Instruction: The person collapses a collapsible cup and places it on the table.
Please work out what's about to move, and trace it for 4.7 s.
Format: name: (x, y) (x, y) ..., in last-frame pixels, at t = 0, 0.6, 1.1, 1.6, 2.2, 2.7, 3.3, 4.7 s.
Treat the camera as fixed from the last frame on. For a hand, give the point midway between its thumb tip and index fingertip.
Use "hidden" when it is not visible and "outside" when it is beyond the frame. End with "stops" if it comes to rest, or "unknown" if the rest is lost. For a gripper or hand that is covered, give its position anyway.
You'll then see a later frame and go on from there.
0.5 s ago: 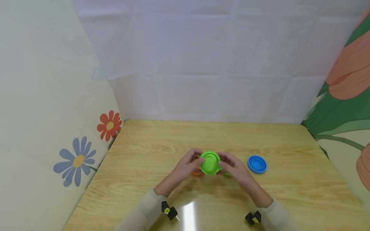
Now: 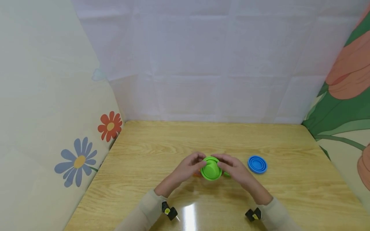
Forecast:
green collapsible cup: (211, 169) (211, 162) (211, 166) (211, 168) (212, 170) (211, 168) (212, 168) (213, 160)

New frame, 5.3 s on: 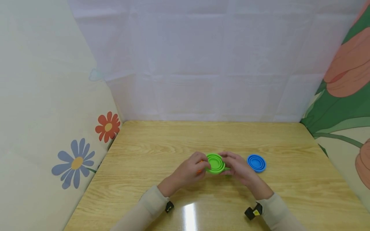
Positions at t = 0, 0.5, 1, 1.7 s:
green collapsible cup: (215, 164) (214, 159) (214, 148) (211, 142)
left hand: (194, 167) (193, 158) (195, 145) (193, 139)
right hand: (207, 156) (208, 152) (207, 142) (204, 137)

